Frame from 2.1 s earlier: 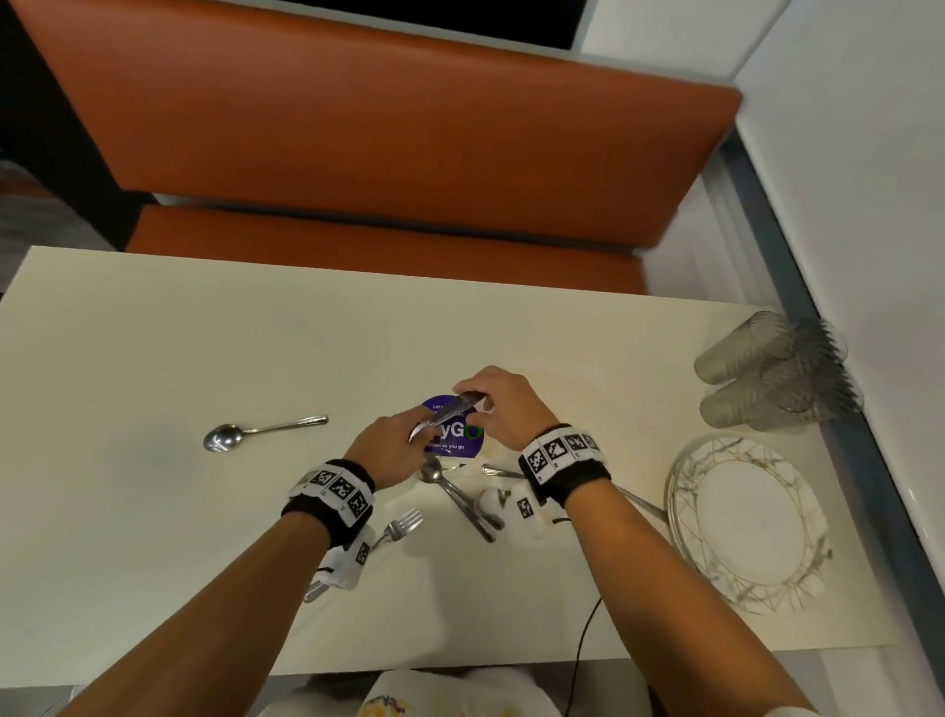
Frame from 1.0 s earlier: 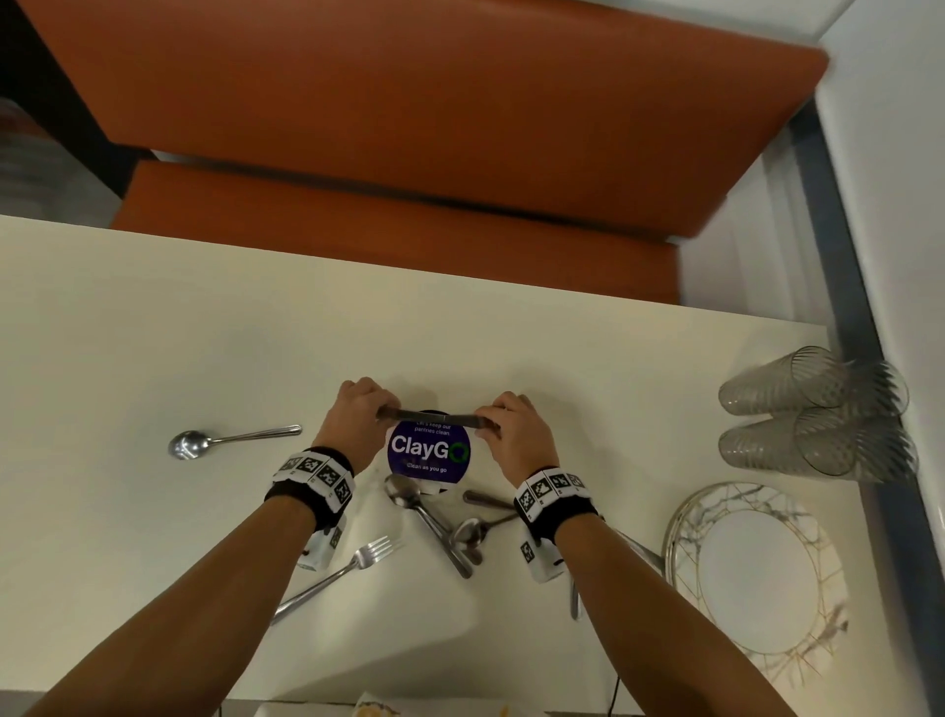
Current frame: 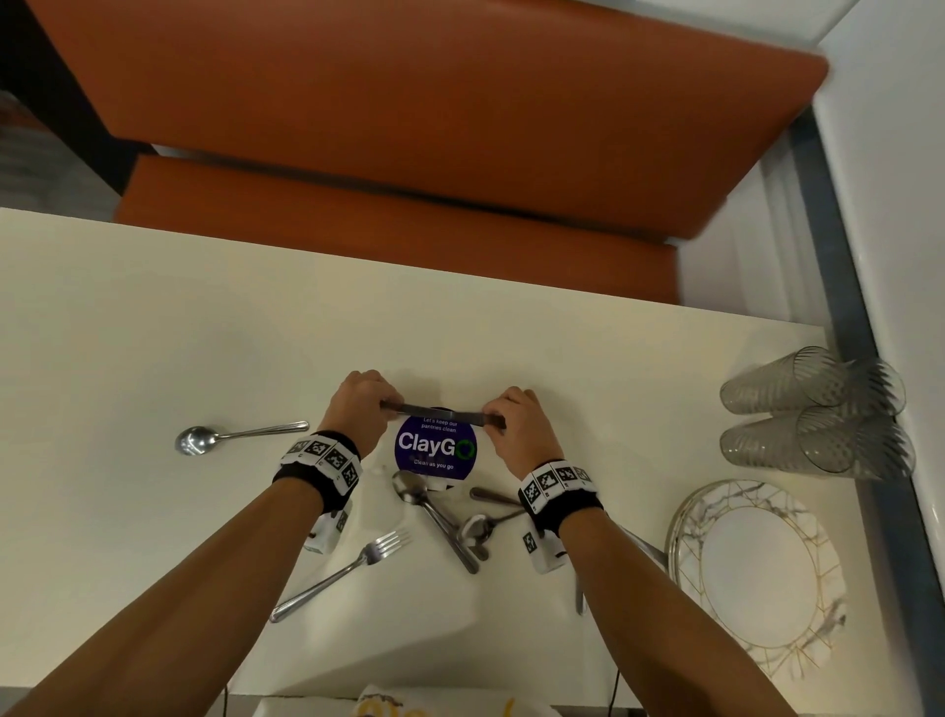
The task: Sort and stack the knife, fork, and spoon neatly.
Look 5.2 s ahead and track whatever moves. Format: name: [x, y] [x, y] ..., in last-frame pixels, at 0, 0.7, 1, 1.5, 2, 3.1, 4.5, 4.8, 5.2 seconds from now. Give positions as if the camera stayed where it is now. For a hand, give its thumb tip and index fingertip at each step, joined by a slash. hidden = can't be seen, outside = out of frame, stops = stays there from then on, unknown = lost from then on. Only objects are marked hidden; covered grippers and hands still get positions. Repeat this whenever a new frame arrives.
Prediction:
stacked steel table knives: [442, 414] [411, 452] stops
steel spoon: [495, 522] [495, 522] [485, 514] [452, 463] [356, 427] [387, 441] [363, 441] [362, 443] [399, 449]
steel spoon: [434, 517] [434, 517] [434, 517] [434, 517] [431, 510] [409, 464] hidden hidden hidden
steel spoon: hidden hidden hidden hidden hidden [436, 548] [414, 518] [415, 527] [403, 495]
left hand: [390, 409]/[400, 404] [376, 439]/[375, 427] [379, 475]/[383, 467] [384, 500]/[403, 467] [338, 469]/[360, 475] [368, 489]/[389, 491] [339, 479]/[361, 490] [341, 487]/[360, 496] [377, 498]/[392, 516]
right hand: [487, 427]/[485, 418] [489, 493]/[474, 489] [478, 534]/[467, 524] [435, 460]/[439, 452] [431, 481]/[428, 471] [406, 479]/[403, 482] [432, 526]/[432, 509] [434, 528]/[432, 521] [407, 489]/[414, 485]

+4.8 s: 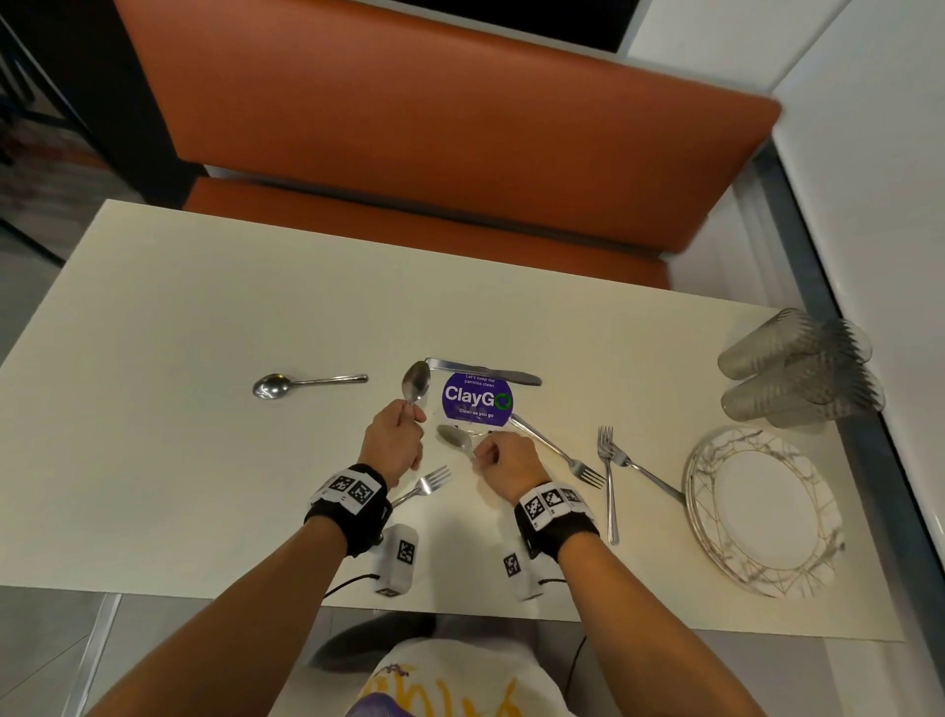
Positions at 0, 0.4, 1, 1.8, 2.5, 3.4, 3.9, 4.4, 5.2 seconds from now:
steel spoon: [412, 396] [447, 401] [440, 402] [350, 405] [232, 418] [461, 388] [481, 402] [493, 388] [498, 392]
steel spoon: [471, 446] [473, 397] [458, 401] hidden hidden hidden hidden hidden hidden
steel spoon: [307, 383] [307, 383] [307, 383] [307, 383] [302, 384] [475, 385] hidden hidden hidden
left hand: [406, 415]/[422, 423] [439, 420]/[453, 434] [433, 422]/[453, 434] [344, 422]/[362, 426] [242, 442]/[254, 438] [459, 402]/[471, 418] [473, 407]/[492, 421] [482, 390]/[497, 409] [456, 391]/[461, 387]
right hand: [482, 460]/[479, 455] [467, 410]/[471, 409] [486, 379]/[487, 377] [376, 372]/[378, 375] [310, 386]/[316, 390] [503, 379]/[498, 375] [508, 377]/[510, 361] [522, 360]/[506, 364] [538, 392]/[530, 394]

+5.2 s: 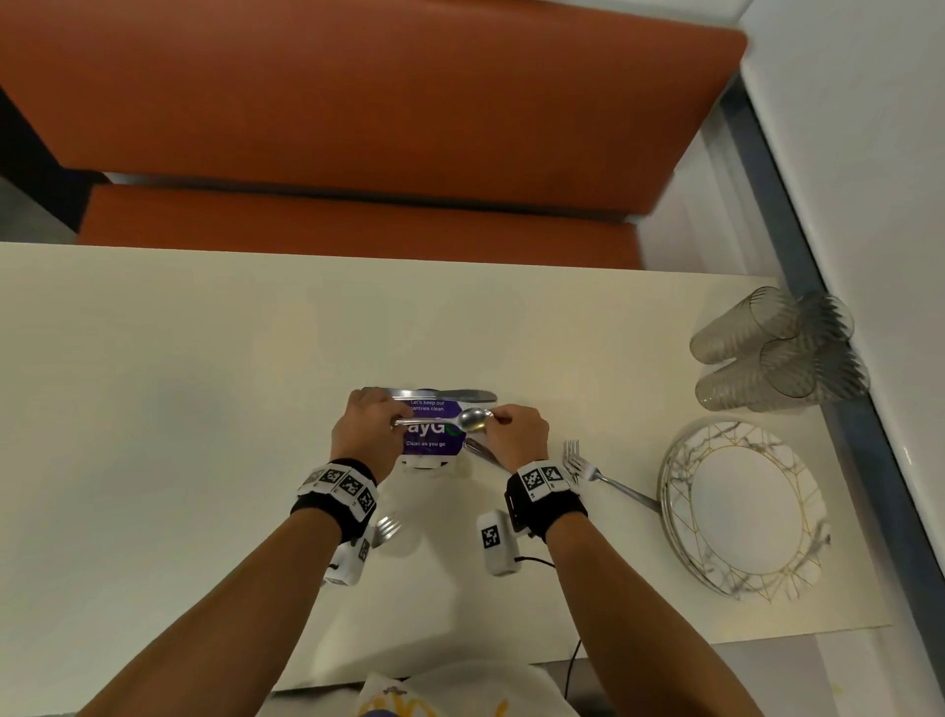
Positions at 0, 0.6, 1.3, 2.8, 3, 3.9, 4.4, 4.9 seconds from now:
steel fork: [378, 534] [378, 534] [373, 523] [467, 413] [490, 427] [460, 448] [445, 478] [476, 444]
steel fork: [484, 452] [484, 452] [484, 452] [518, 474] [507, 485] [479, 454] [457, 485] hidden
left hand: [399, 424]/[406, 418] [396, 424]/[404, 410] [354, 485]/[369, 475] [467, 434]/[481, 449] [486, 450]/[499, 462] [440, 474]/[462, 491] [451, 479]/[473, 487] [467, 467]/[485, 484]
right hand: [492, 414]/[484, 415] [489, 418]/[496, 412] [389, 528]/[402, 514] [537, 486]/[535, 485] [517, 494]/[516, 489] [467, 461]/[485, 448] [484, 456]/[489, 443] [487, 449]/[499, 438]

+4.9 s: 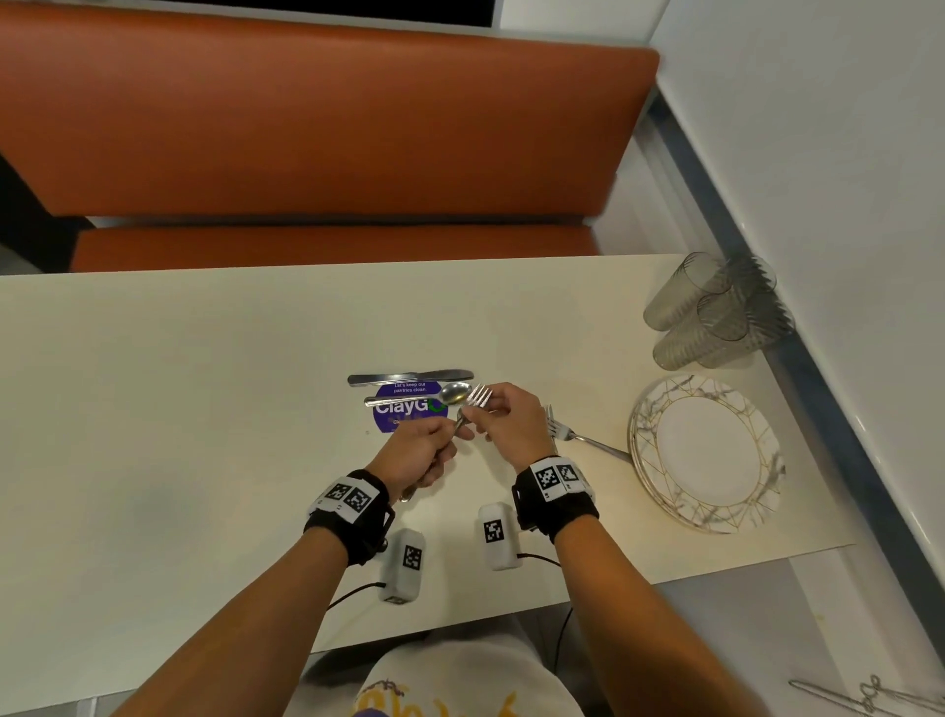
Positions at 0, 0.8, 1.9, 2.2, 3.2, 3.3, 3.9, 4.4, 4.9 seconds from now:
steel fork: [459, 421] [479, 404] [471, 424] [467, 443] [470, 409] [471, 409] [470, 415] [465, 436] [463, 432]
steel fork: [591, 441] [571, 437] [486, 425] hidden hidden hidden hidden hidden hidden
steel fork: [549, 424] [549, 424] hidden hidden [542, 435] [543, 428] [489, 406] hidden hidden
left hand: [447, 424]/[466, 439] [472, 406]/[487, 419] [468, 429]/[486, 444] [468, 432]/[487, 445] [462, 415]/[476, 430] [462, 415]/[476, 431] [466, 414]/[486, 429] [460, 426]/[481, 440] [455, 432]/[472, 448]
right hand: [465, 407]/[474, 398] [583, 447]/[572, 437] [511, 392]/[519, 380] [481, 408]/[498, 383] [546, 445]/[549, 433] [539, 440]/[544, 423] [493, 389]/[503, 381] [489, 399]/[499, 388] [488, 394]/[477, 393]

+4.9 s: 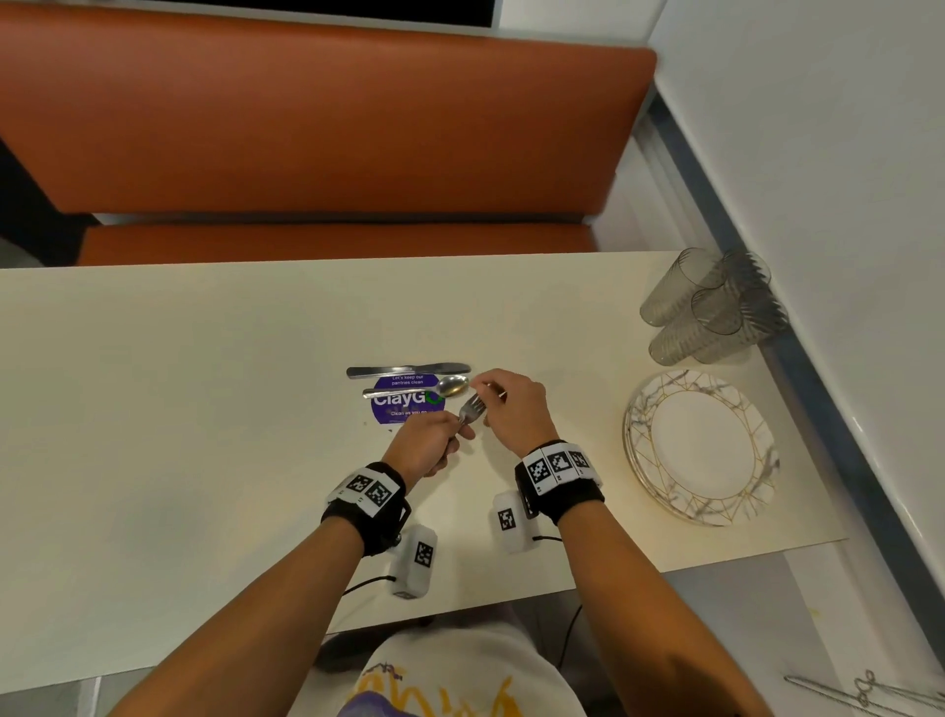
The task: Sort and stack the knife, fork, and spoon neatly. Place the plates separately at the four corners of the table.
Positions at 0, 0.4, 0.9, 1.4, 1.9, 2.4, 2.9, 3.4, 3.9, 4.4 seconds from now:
steel fork: [459, 421] [437, 417] [424, 408] [426, 409] [425, 410] [448, 408] stops
white gold-patterned marble plate: [701, 445] [701, 445] [701, 445] [701, 445] [701, 445] [701, 445] [701, 445] [697, 444] [673, 441] [570, 413]
left hand: [451, 422]/[467, 438] [426, 435]/[429, 426] [391, 416]/[397, 407] [386, 421]/[396, 410] [392, 420]/[394, 406] [443, 420]/[453, 418] [613, 419]/[621, 420] [655, 415]/[631, 390] [635, 399]/[610, 400] [515, 373]/[515, 391]
right hand: [483, 385]/[473, 384] [480, 397]/[469, 399] [467, 405]/[465, 402] [468, 404]/[468, 403] [467, 402]/[468, 398] [519, 431]/[508, 425] [704, 435]/[690, 426] [756, 445]/[762, 423] [729, 435]/[737, 419] [632, 401]/[640, 383]

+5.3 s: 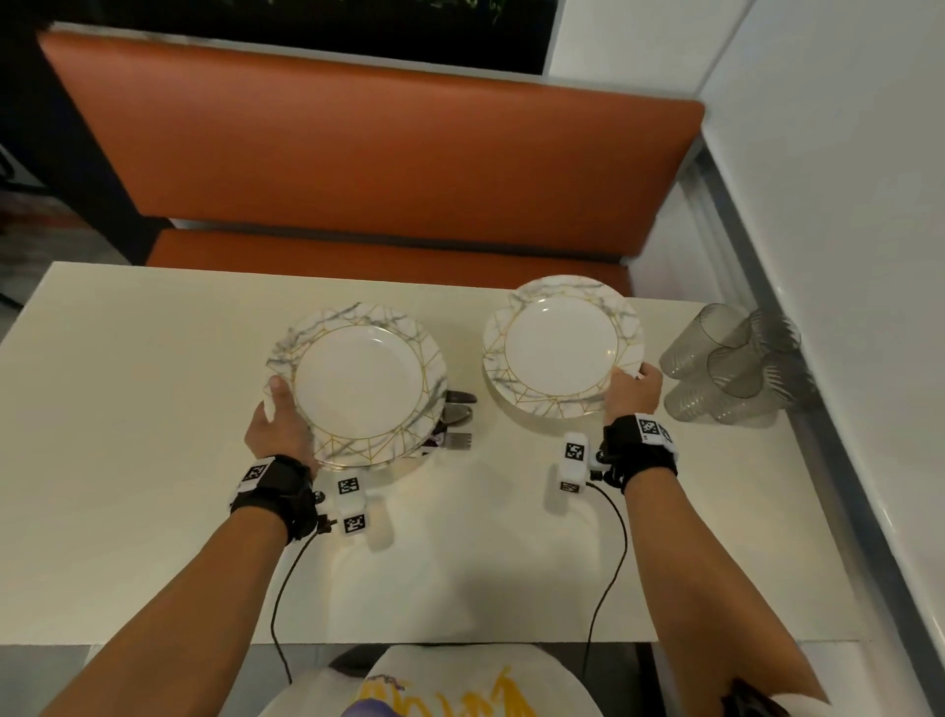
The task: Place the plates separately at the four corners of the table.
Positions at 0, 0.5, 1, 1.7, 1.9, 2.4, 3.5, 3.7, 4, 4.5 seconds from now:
white gold-patterned marble plate: [563, 346] [542, 366] [533, 345] stops
white gold-patterned marble plate: [357, 383] [371, 374] [399, 378] [453, 404] [485, 405] [546, 506] [549, 550] [541, 551] stops
white gold-patterned marble plate: hidden hidden hidden hidden [406, 428] [366, 492] [366, 519] [369, 517] [361, 507] [337, 388]
left hand: [269, 370]/[262, 405] [299, 366]/[300, 389] [331, 358]/[341, 380] [369, 384]/[384, 417] [357, 401]/[365, 415] [299, 456]/[291, 470] [295, 480]/[296, 492] [302, 476]/[305, 487] [286, 465]/[300, 489] [175, 447]/[200, 472]
right hand: [617, 371]/[630, 362] [583, 396]/[591, 399] [574, 373]/[586, 375] [498, 377]/[515, 357] [540, 386]/[553, 370] [605, 510]/[626, 503] [612, 558]/[641, 558] [597, 534]/[602, 517] [452, 480]/[465, 470] [413, 360]/[417, 352]

